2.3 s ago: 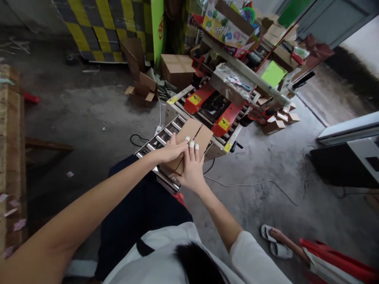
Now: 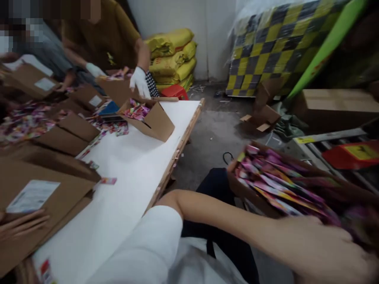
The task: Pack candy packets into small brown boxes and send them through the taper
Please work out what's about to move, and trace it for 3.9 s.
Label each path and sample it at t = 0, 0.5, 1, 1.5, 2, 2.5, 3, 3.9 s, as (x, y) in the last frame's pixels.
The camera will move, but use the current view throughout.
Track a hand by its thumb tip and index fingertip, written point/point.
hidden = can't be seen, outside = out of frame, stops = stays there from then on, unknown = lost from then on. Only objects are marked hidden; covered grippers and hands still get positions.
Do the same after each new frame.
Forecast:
small brown candy box: hidden hidden (334, 217) (308, 198) (313, 197) (317, 195) (315, 194) (342, 204)

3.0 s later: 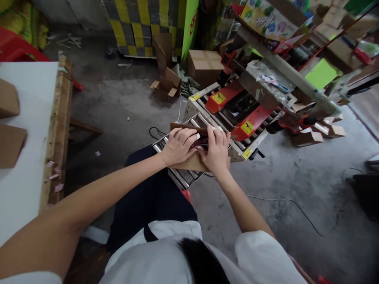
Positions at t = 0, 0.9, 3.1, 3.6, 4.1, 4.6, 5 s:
small brown candy box: (198, 147) (210, 144) hidden hidden hidden hidden hidden
small brown candy box: (11, 146) (11, 146) (123, 162) (190, 156) (195, 157) (197, 157) (193, 155)
left hand: (197, 148)/(198, 136) (196, 153)/(197, 138) (179, 207)/(194, 185) (223, 166)/(228, 162) unknown
right hand: (201, 146)/(208, 126) (188, 166)/(199, 143) (180, 154)/(164, 156) (230, 156)/(224, 154) (223, 167)/(230, 153) (216, 173)/(218, 157) (206, 168)/(203, 163)

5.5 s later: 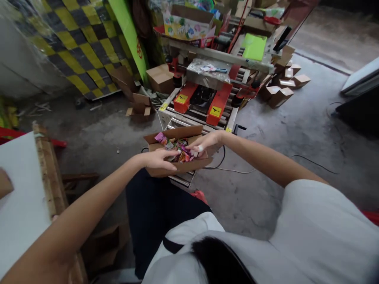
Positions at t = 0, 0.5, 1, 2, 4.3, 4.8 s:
small brown candy box: (5, 183) (5, 183) (5, 183) (5, 183) hidden (99, 172)
left hand: (176, 168)/(179, 151) (170, 154)/(162, 141) (179, 151)/(178, 148) (180, 173)/(175, 147) unknown
right hand: (191, 162)/(185, 156) (190, 157)/(183, 144) (183, 149)/(179, 141) (188, 151)/(186, 152) (87, 233)/(91, 222) (156, 162)/(144, 169)

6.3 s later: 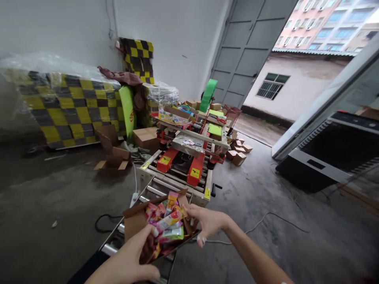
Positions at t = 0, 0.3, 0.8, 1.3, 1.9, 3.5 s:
small brown candy box: (161, 225) (161, 221) (161, 217) (160, 220) (160, 219) (165, 216)
left hand: (153, 270)/(160, 246) (159, 231)/(153, 232) (174, 242)/(169, 210) (175, 242)/(168, 220) (178, 243)/(167, 216) (157, 194)/(159, 191)
right hand: (193, 249)/(176, 212) (178, 224)/(183, 221) (180, 216)/(178, 200) (168, 233)/(162, 212) (165, 208)/(165, 187) (174, 209)/(181, 191)

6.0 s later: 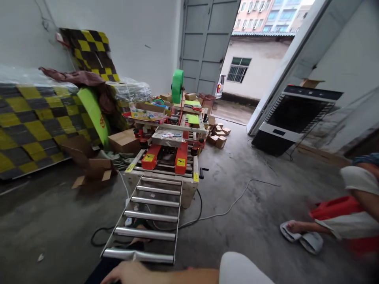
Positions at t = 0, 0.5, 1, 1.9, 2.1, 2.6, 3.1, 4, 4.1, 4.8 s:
small brown candy box: hidden hidden (107, 237) (151, 213) (153, 209) (151, 210) (151, 211) (148, 216) (152, 216) (160, 208)

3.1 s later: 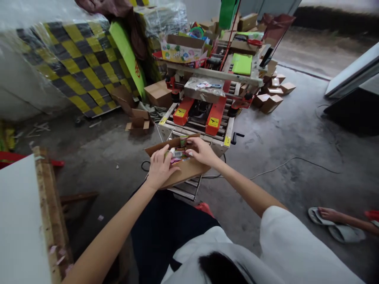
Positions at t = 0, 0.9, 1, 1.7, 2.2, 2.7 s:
small brown candy box: (178, 160) (175, 164) (178, 165) (186, 160) (187, 160) (186, 156)
left hand: (179, 166)/(173, 152) (180, 163)/(154, 144) (180, 163)/(156, 144) (185, 162)/(175, 152) (181, 153)/(179, 143) (183, 153)/(182, 144)
right hand: (186, 152)/(185, 142) (177, 162)/(177, 145) (181, 171)/(179, 153) (190, 152)/(198, 140) (189, 153)/(192, 139) (179, 173)/(187, 151)

